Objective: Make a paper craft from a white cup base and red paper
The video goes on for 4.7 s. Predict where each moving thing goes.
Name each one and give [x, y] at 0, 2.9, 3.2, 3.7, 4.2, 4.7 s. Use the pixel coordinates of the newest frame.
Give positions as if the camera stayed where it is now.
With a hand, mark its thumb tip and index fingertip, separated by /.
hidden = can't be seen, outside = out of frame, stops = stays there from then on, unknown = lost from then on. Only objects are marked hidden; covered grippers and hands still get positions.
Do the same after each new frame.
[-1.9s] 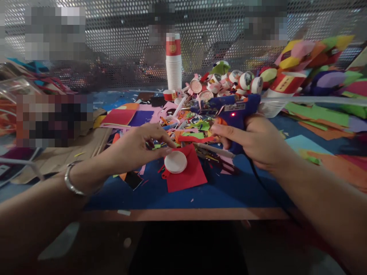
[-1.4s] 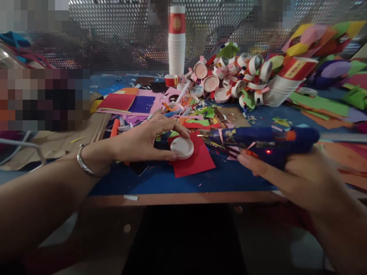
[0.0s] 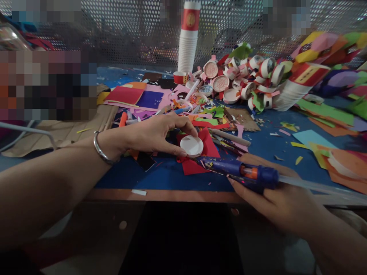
blue hot glue gun: [244, 172] hidden [243, 176] [250, 174] [257, 165] [259, 157]

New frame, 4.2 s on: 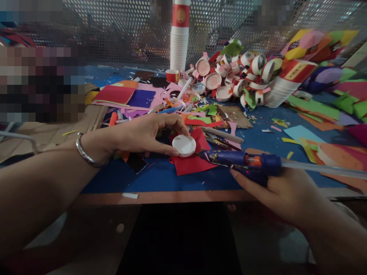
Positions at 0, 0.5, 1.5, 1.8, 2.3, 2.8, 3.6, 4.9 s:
blue hot glue gun: [249, 163] [251, 155] [248, 148] [246, 147] [245, 145] [247, 144] [256, 147] hidden
left hand: [181, 155]/[189, 138] [180, 154]/[189, 139] [179, 153]/[186, 137] [180, 153]/[187, 137] [180, 153]/[186, 137] [180, 153]/[186, 137] [181, 153]/[189, 136] [189, 155]/[180, 132]
right hand: [238, 171]/[231, 169] [237, 164]/[256, 190] [238, 160]/[259, 182] [238, 160]/[265, 181] [236, 157]/[258, 177] [235, 156]/[255, 176] [237, 158]/[250, 179] unknown

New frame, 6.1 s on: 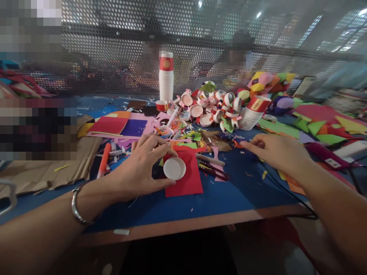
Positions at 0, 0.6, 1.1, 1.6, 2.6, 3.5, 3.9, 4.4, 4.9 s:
white paper cup base: [174, 168] [174, 157] [176, 152] [174, 156] [173, 149] [161, 134] [161, 137] [161, 137] [166, 143]
red paper square: [186, 177] [183, 161] [185, 153] [181, 157] [176, 154] [170, 139] [171, 139] [171, 137] [177, 139]
blue hot glue gun: [252, 147] [242, 144] stops
dark-handled scissors: [211, 170] [211, 170] [211, 170] [211, 170] [211, 170] [206, 159] [210, 145] [206, 142] [200, 141]
left hand: [173, 176]/[177, 158] [163, 164]/[176, 149] [175, 156]/[173, 147] [177, 165]/[170, 160] [170, 158]/[171, 151] [160, 141]/[159, 137] [160, 144]/[159, 139] [162, 143]/[159, 140] [165, 151]/[163, 143]
right hand: [241, 143]/[253, 151] [178, 159]/[178, 144] [181, 151]/[181, 145] [180, 155]/[179, 143] [186, 139]/[187, 144] [212, 167]/[214, 168] [207, 146]/[211, 148] [201, 129]/[206, 140] [199, 134]/[198, 145]

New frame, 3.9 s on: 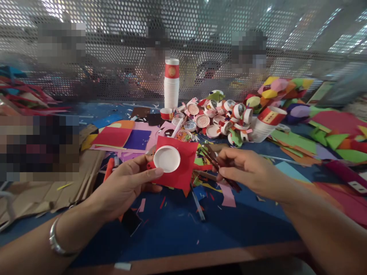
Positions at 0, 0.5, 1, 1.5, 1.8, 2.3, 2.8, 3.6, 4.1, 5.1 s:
white paper cup base: [167, 159] [167, 159] [172, 166] [175, 171] [175, 171] [176, 171] [176, 170] [182, 178] stops
red paper square: [178, 167] [179, 167] [185, 168] [188, 173] [189, 175] [190, 181] [190, 183] [195, 185] [198, 185] [196, 183]
dark-handled scissors: [220, 170] [216, 171] [209, 168] [209, 174] [208, 174] [209, 174] [210, 173] hidden hidden hidden
left hand: [166, 168]/[164, 160] [168, 169]/[164, 162] [171, 177]/[169, 165] [174, 183]/[171, 170] [173, 183]/[172, 169] [173, 183]/[172, 172] [172, 181]/[172, 169] [184, 192]/[183, 177] [185, 193]/[184, 178] [186, 192]/[182, 182]
right hand: [216, 169]/[220, 172] [212, 155]/[216, 163] [208, 160]/[206, 169] [207, 169]/[208, 176] [205, 170]/[209, 178] [205, 171]/[211, 178] [205, 171]/[209, 177] [206, 175]/[197, 168] [205, 174]/[192, 170] [204, 171]/[199, 174]

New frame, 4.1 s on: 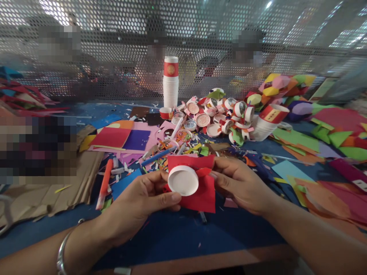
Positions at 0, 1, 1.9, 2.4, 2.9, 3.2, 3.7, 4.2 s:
white paper cup base: [183, 180] [182, 179] [183, 178] [182, 179] [186, 183] [186, 184] [184, 182] [174, 171]
red paper square: [198, 187] [197, 184] [197, 184] [198, 190] [201, 189] [202, 190] [199, 191] [183, 184]
left hand: [185, 196]/[184, 179] [186, 194]/[182, 183] [186, 194]/[183, 181] [185, 194]/[184, 182] [189, 199]/[180, 191] [189, 199]/[182, 192] [183, 193]/[179, 190] [170, 175]/[170, 177]
right hand: [206, 175]/[193, 171] [205, 172]/[200, 175] [204, 171]/[196, 173] [208, 171]/[199, 175] [205, 174]/[191, 172] [205, 174]/[192, 174] [205, 173]/[194, 170] [207, 171]/[210, 178]

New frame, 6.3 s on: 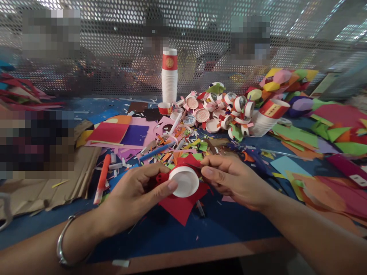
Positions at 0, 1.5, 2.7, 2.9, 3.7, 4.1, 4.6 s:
red paper square: [181, 201] [177, 199] [170, 190] [170, 190] [171, 191] [171, 192] [168, 190]
left hand: [179, 182]/[180, 187] [177, 175]/[174, 165] [176, 178]/[165, 168] [177, 177]/[164, 167] [177, 179]/[165, 171] [179, 180]/[169, 172] [175, 177]/[166, 168]

